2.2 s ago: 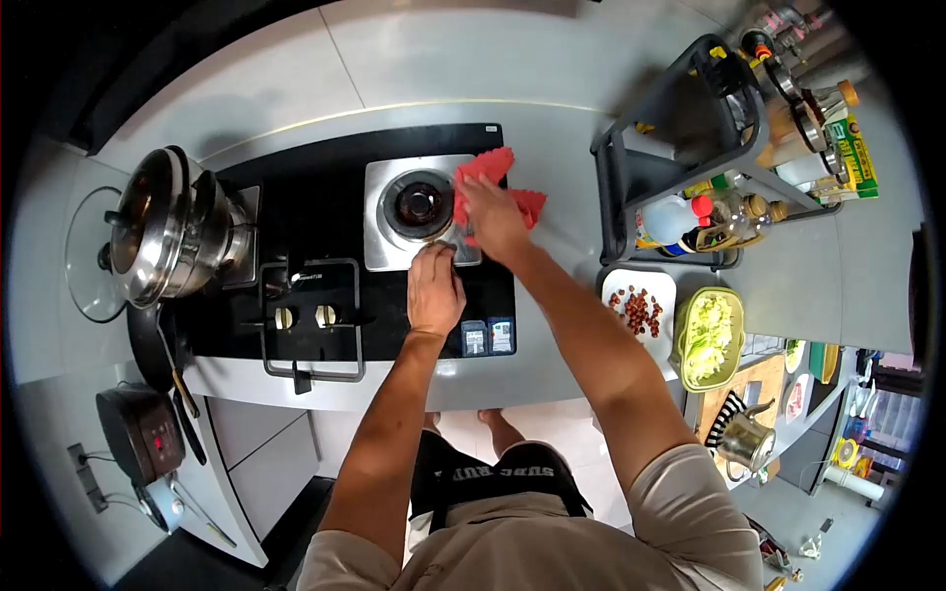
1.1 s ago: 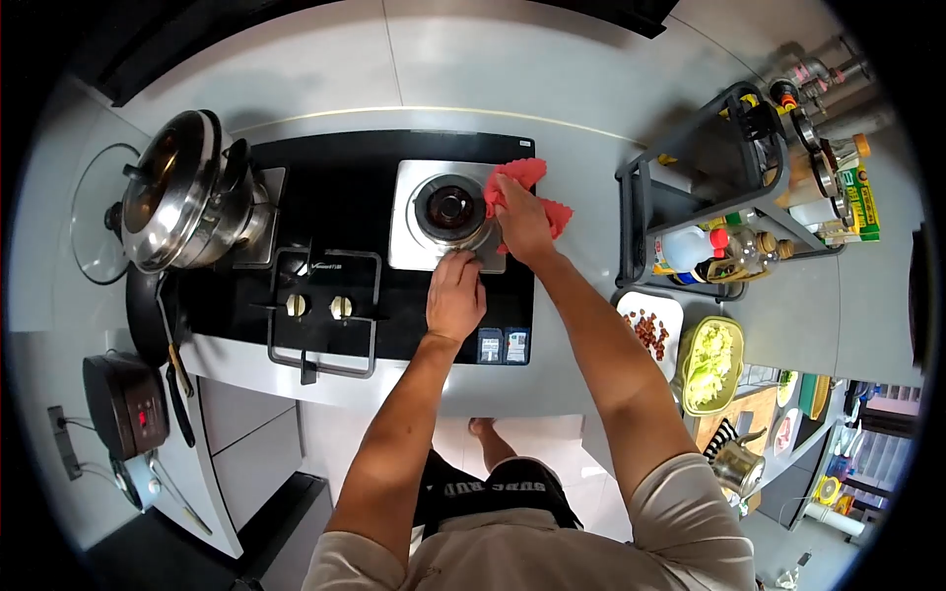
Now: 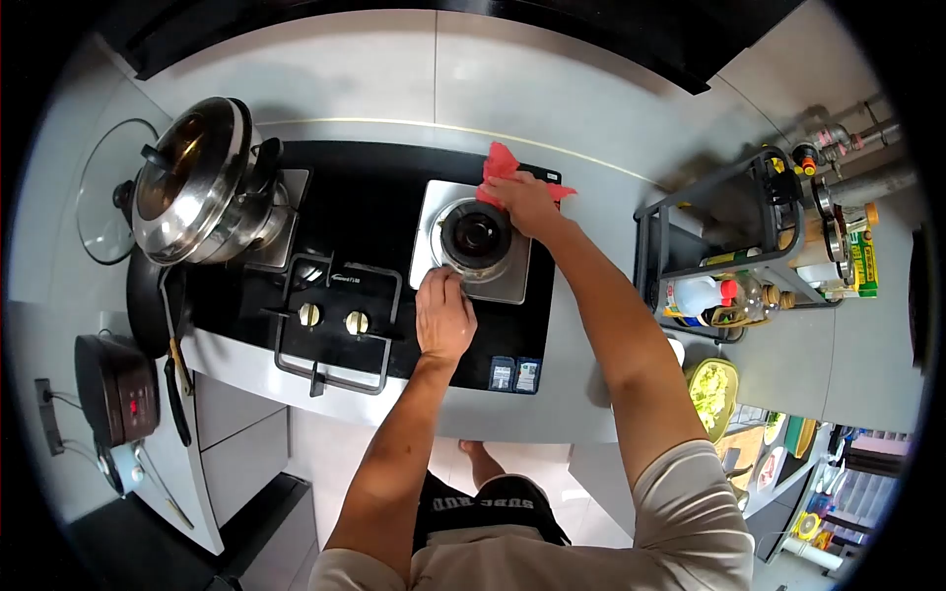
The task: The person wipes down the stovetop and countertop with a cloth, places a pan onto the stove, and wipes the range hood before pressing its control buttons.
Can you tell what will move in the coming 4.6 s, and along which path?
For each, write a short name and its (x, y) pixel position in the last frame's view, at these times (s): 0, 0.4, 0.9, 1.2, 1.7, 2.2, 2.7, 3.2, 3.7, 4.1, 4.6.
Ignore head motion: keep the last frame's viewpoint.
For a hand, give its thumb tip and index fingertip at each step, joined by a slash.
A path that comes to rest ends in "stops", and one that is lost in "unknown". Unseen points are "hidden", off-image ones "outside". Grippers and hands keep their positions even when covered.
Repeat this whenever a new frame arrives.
red cleaning cloth: (513, 176) (506, 175) (524, 187) (505, 187) (433, 199) (434, 167) (398, 151) (521, 170) (539, 186) (522, 179) (529, 185)
left hand: (460, 294)/(460, 277) (461, 293)/(459, 277) (459, 296)/(458, 278) (451, 298)/(453, 276) (414, 286)/(413, 265) (405, 248)/(399, 217) (403, 237)/(402, 210) (406, 238)/(404, 209) (420, 249)/(416, 218) (424, 240)/(415, 219) (425, 238)/(414, 218)
right hand: (508, 205)/(484, 187) (513, 202)/(481, 181) (525, 223)/(503, 201) (501, 205)/(509, 187) (424, 235)/(432, 228) (435, 183)/(442, 175) (390, 172)/(385, 165) (512, 187)/(506, 179) (536, 205)/(522, 190) (522, 198)/(512, 191) (532, 207)/(519, 193)

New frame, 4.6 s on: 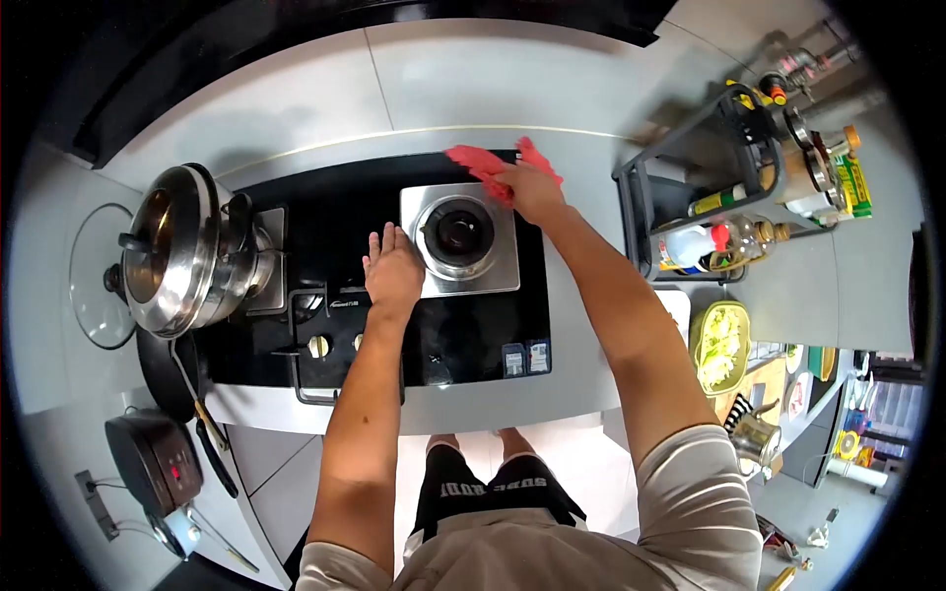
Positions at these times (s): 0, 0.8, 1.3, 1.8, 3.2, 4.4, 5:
red cleaning cloth: (500, 170) (539, 228) (539, 247) (544, 317) (528, 269) (526, 240) (530, 290)
left hand: (410, 247)/(395, 229) (470, 329)/(465, 300) (471, 329)/(463, 301) (472, 328)/(466, 303) (500, 312)/(496, 284) stops
right hand: (508, 192)/(492, 180) (524, 256)/(520, 226) (527, 273)/(524, 246) (537, 354)/(537, 330) (536, 261)/(528, 248) (537, 236)/(530, 213) (540, 293)/(526, 274)

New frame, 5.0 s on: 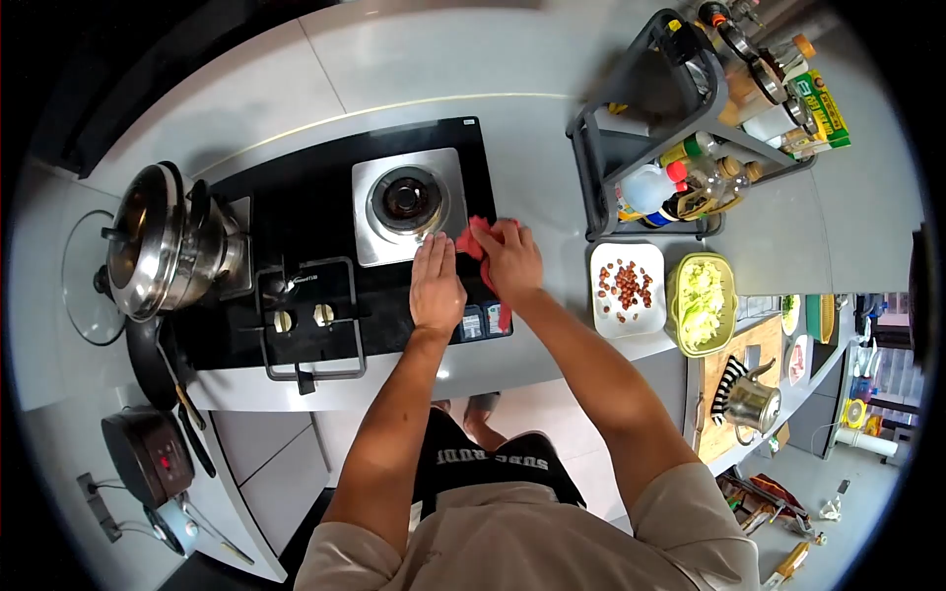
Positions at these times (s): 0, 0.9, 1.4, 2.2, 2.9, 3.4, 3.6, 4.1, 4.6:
red cleaning cloth: (482, 250) (483, 241) (481, 235) (487, 233) (514, 208) (520, 271) (521, 293) (422, 287) (441, 302)
left hand: (448, 270)/(449, 241) (449, 272)/(448, 239) (448, 273)/(448, 241) (449, 270)/(448, 241) (466, 264)/(466, 233) (465, 266)/(465, 234) (464, 312)/(469, 280) (377, 373)/(381, 346) (263, 361)/(251, 334)
right hand: (492, 252)/(476, 234) (487, 245)/(470, 222) (486, 231)/(470, 209) (490, 237)/(481, 209) (512, 218)/(504, 190) (520, 285)/(510, 259) (524, 298)/(511, 275) (413, 319)/(393, 299) (383, 329)/(372, 305)

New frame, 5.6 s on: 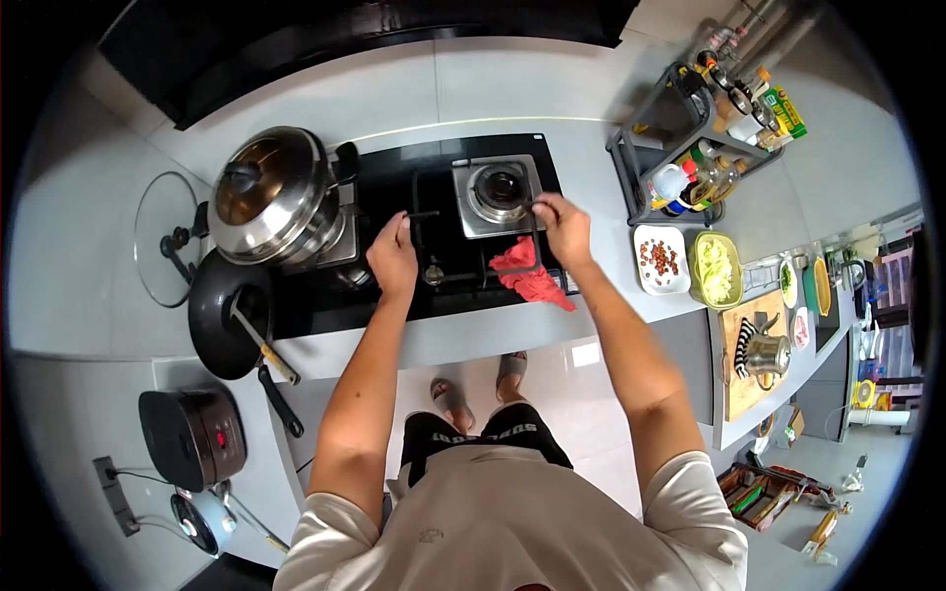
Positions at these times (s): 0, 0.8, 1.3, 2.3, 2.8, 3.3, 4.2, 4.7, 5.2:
red cleaning cloth: (525, 273) (525, 273) (517, 263) (477, 259) (456, 257) (424, 303) (470, 276) (481, 287) (426, 223)
black square burner grate: (475, 220) (499, 197) stops
left hand: (404, 220)/(401, 214) (448, 194)/(443, 190) (454, 234)/(452, 213) (434, 314)/(441, 290) (409, 306)/(416, 292) (386, 315)/(390, 297) (372, 302)/(372, 285) (371, 296)/(372, 279) (366, 283)/(366, 266)
right hand: (538, 206)/(541, 199) (550, 184)/(550, 179) (511, 272)/(514, 251) (469, 272)/(469, 255) (454, 271)/(447, 252) (431, 321)/(415, 303) (458, 261)/(456, 248) (468, 287)/(462, 277) (423, 230)/(404, 210)

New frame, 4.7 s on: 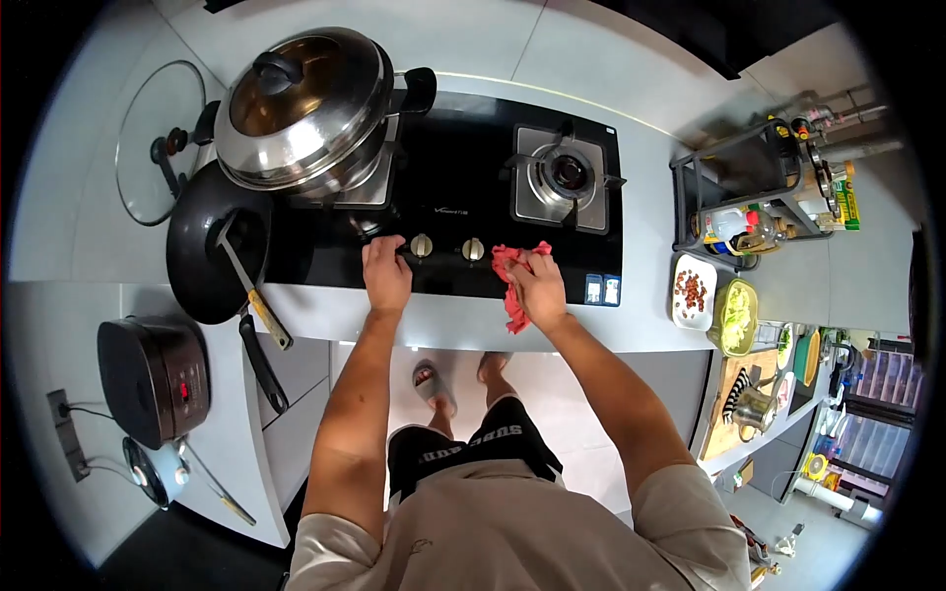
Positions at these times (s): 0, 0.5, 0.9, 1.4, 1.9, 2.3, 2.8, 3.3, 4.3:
red cleaning cloth: (517, 273) (471, 186) (472, 164) (462, 165) (441, 164) (421, 213) (384, 262) (547, 272) (532, 311)
left hand: (394, 256)/(401, 237) (392, 240)/(397, 221) (391, 237)/(395, 218) (392, 239)/(392, 212) (387, 243)/(389, 218) (357, 306)/(355, 278) (343, 328)/(338, 299) (434, 317)/(441, 290) (447, 319)/(455, 293)
right hand: (510, 273)/(506, 261) (470, 194)/(454, 166) (466, 173)/(458, 148) (463, 182)/(444, 155) (431, 180)/(417, 158) (399, 216)/(402, 217) (367, 290)/(350, 271) (529, 277)/(528, 257) (516, 317)/(514, 297)

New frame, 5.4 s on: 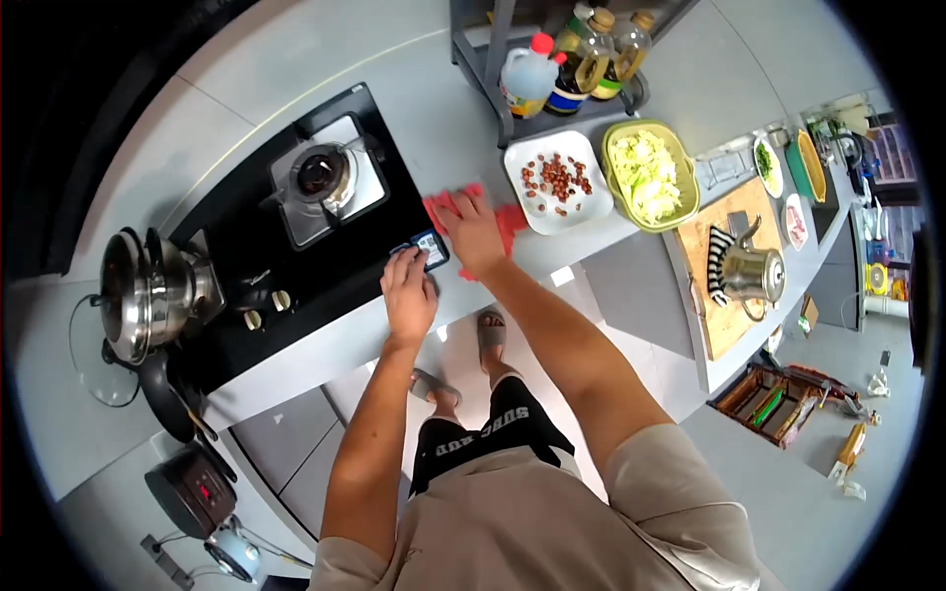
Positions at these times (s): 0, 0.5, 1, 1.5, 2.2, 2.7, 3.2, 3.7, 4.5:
red cleaning cloth: (475, 223) (505, 243) (495, 249) stops
black wok: (167, 396) (167, 396) (167, 396) (164, 396) (182, 427) (216, 432) (248, 296) (268, 163) (261, 177)
metal spatula with yellow handle: (188, 409) (188, 409) (188, 409) (188, 409) (207, 445) (261, 461) (320, 349) (320, 214) (318, 227)
left hand: (423, 278)/(425, 252) (337, 341)/(325, 316) (209, 466)/(193, 456) (205, 460)/(194, 447) (214, 468)/(210, 459) (249, 486)/(242, 473) (246, 382)/(238, 360) (253, 252)/(246, 224) (257, 262)/(244, 232)
right hand: (451, 224)/(437, 207) (431, 252)/(414, 230) (238, 415)/(221, 412) (209, 450)/(213, 431) (242, 478)/(245, 472) (307, 502)/(312, 490) (345, 425)/(354, 402) (317, 298)/(342, 263) (304, 305)/(339, 286)

